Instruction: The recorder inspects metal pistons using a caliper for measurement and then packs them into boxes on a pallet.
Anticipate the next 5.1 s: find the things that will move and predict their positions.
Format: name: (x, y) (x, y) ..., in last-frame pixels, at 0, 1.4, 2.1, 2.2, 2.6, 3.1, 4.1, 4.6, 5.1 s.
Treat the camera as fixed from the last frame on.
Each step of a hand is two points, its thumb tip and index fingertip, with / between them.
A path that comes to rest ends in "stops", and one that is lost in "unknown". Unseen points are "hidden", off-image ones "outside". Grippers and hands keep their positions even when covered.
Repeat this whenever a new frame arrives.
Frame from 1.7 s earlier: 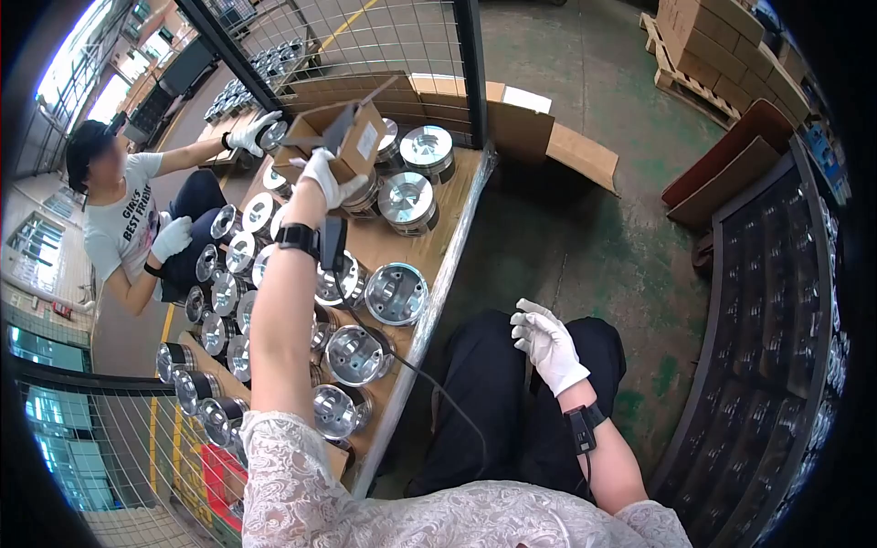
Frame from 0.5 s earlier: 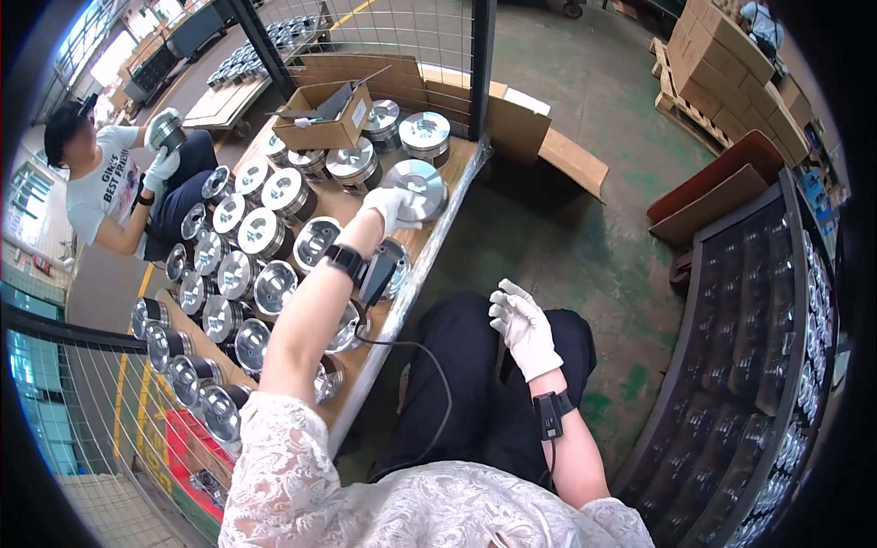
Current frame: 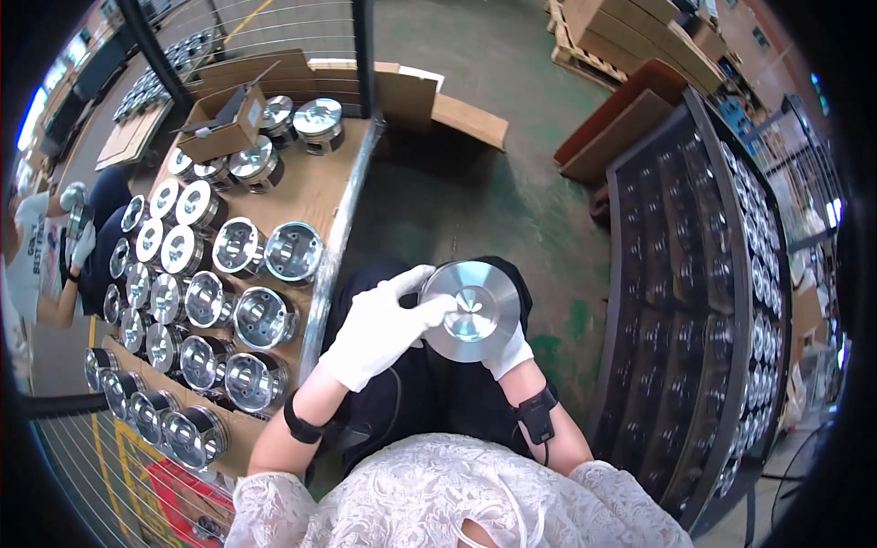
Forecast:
shiny metal piston: (469, 311) (446, 325) (421, 332) (410, 339) (400, 337) (453, 336) (417, 304) (302, 187) (302, 196)
left hand: (438, 294)/(428, 278) (367, 274)/(412, 285) (382, 312)/(407, 295) (369, 305)/(407, 293) (372, 292)/(420, 285) (462, 357)/(406, 293) (413, 279)/(398, 270) (312, 179)/(299, 176) (285, 167)/(276, 180)
right hand: (476, 298)/(461, 287) (466, 323)/(429, 308) (456, 341)/(468, 279) (446, 355)/(445, 297) (439, 376)/(456, 297) (480, 320)/(452, 296) (475, 289)/(429, 289) (457, 302)/(426, 296) (464, 303)/(429, 296)

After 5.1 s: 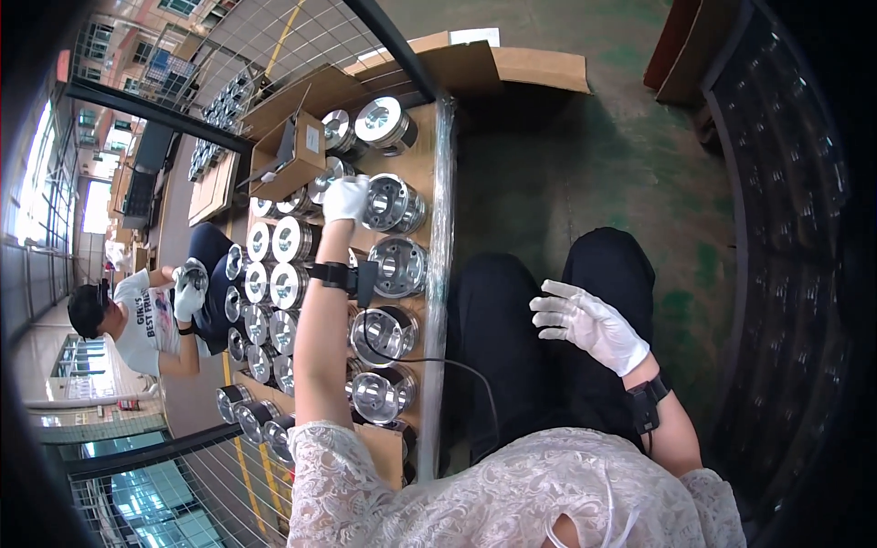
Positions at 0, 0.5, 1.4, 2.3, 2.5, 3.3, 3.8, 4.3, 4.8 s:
small open cardboard box: (286, 156) (287, 155) (280, 172) (278, 166) (271, 173) stops
shiny metal piston: (329, 178) (329, 178) (329, 178) (329, 178) (329, 178) (307, 198) (559, 360) (617, 344) (567, 358)
left hand: (365, 175)/(362, 188) (324, 170)/(317, 151) (286, 192)/(274, 184) (288, 185)/(273, 175) (346, 187)/(333, 186) (323, 201)/(300, 200) (521, 417)/(544, 394) (556, 355)/(570, 330) (540, 305)/(549, 295)

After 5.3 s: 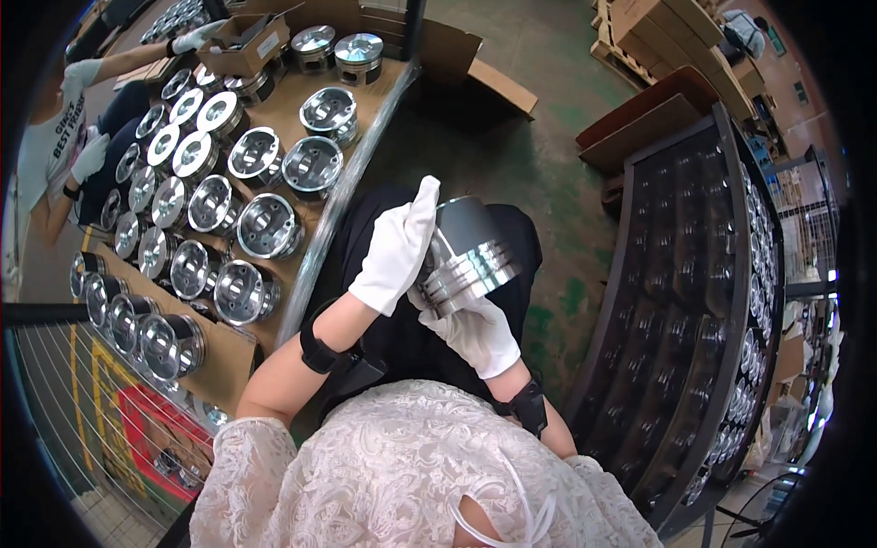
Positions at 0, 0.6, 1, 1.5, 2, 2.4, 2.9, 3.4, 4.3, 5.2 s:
small open cardboard box: (244, 45) (244, 45) (244, 45) (244, 45) (244, 45) (238, 51) (250, 54) (277, 147) stops
shiny metal piston: (462, 255) (457, 268) (468, 276) (468, 298) (451, 295) (438, 294) (439, 292) (439, 296) (438, 296) (444, 306)
left hand: (430, 193)/(432, 225) (413, 219)/(425, 230) (442, 241)/(458, 250) (448, 235)/(450, 254) (335, 119)/(329, 125) (260, 57)/(252, 42) (267, 75)/(252, 68) (268, 211)/(264, 192) (217, 109)/(213, 105) (453, 251)/(455, 235)
right hand: (466, 293)/(432, 264) (461, 297)/(426, 296) (543, 264)/(513, 262) (467, 306)/(471, 257) (454, 284)/(456, 245) (437, 285)/(438, 246) (440, 285)/(436, 246) (441, 291)/(440, 251) (445, 289)/(444, 253) (470, 233)/(450, 244)

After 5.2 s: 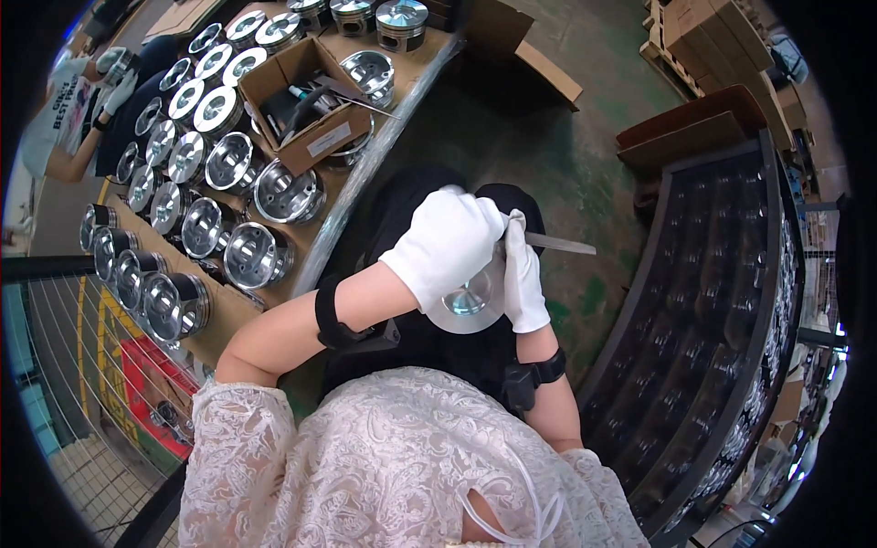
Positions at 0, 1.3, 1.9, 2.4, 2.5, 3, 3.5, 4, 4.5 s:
flat metal file: (545, 241) (474, 255) (462, 248) (475, 255) (468, 250) (469, 240) (437, 220) (487, 258) (478, 227)
left hand: (484, 238)/(488, 221) (461, 268)/(448, 241) (461, 264)/(446, 241) stops
right hand: (504, 220)/(480, 228) (530, 317)/(507, 281) (528, 302)/(499, 268) (540, 308)/(512, 274) (531, 303)/(503, 268) (530, 294)/(508, 261) (499, 270)/(474, 240) (543, 316)/(524, 281) (534, 284)/(513, 251)

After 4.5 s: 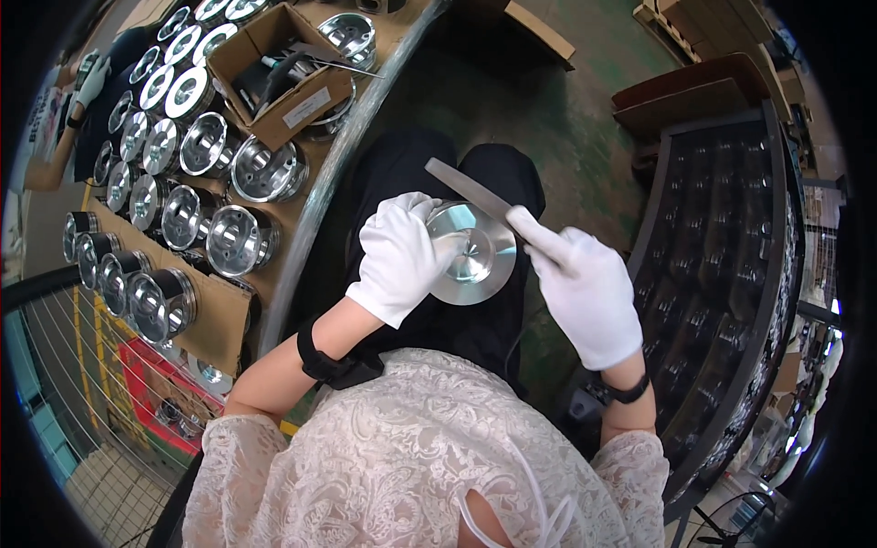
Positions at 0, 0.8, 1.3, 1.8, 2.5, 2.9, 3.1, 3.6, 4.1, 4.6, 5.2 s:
shiny metal piston: (466, 253) (465, 254) (462, 250) (460, 252) (457, 250) (461, 250) (460, 249) (462, 253) (467, 258) (479, 265) (478, 269)
flat metal file: (474, 192) (474, 209) (464, 215) (445, 174) (428, 179) (465, 226) (442, 190) (467, 233) (477, 220) (500, 226) (494, 244)
left hand: (458, 240)/(432, 207) (454, 238)/(432, 206) (454, 236)/(436, 212) (456, 233)/(435, 209) (453, 236)/(430, 211) (456, 233)/(432, 217) (455, 233)/(434, 212) (454, 237)/(437, 217) (462, 242)/(438, 217) (475, 254)/(444, 213) (475, 257)/(442, 212)
right hand: (538, 253)/(515, 217) (539, 264)/(517, 231) (533, 274)/(510, 238) (504, 250)/(483, 207) (493, 248)/(467, 209) (532, 288)/(508, 251) (507, 255)/(482, 216) (533, 291)/(509, 256) (552, 284)/(525, 246) (565, 301)/(542, 258) (565, 324)/(539, 279)

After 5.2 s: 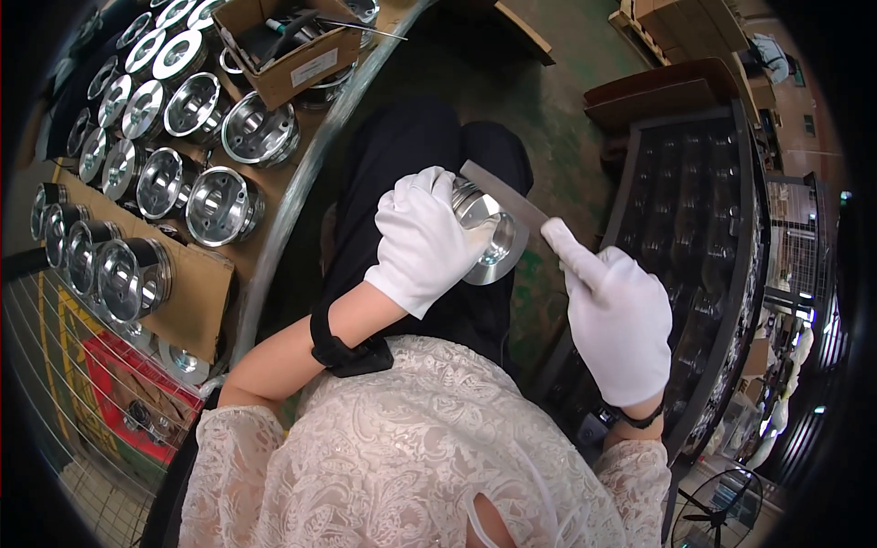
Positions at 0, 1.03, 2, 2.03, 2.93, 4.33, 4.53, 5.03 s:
shiny metal piston: (482, 232) (479, 227) (458, 226) (461, 227) (467, 228) (461, 221) stops
flat metal file: (510, 199) (514, 200) (484, 162) (485, 164) (504, 210) (501, 142) (477, 47) (309, 12)
left hand: (480, 220)/(447, 175) (468, 206)/(449, 177) (460, 207)/(438, 183) (461, 206)/(438, 180) (464, 215)/(441, 188) (462, 205)/(438, 174) stops
right hand: (578, 274)/(555, 229) (568, 270)/(548, 228) (520, 237)/(509, 207) (521, 235)/(511, 205) (555, 275)/(536, 242) (531, 200)/(524, 187) (501, 104)/(500, 66) (407, 53)/(405, 10)

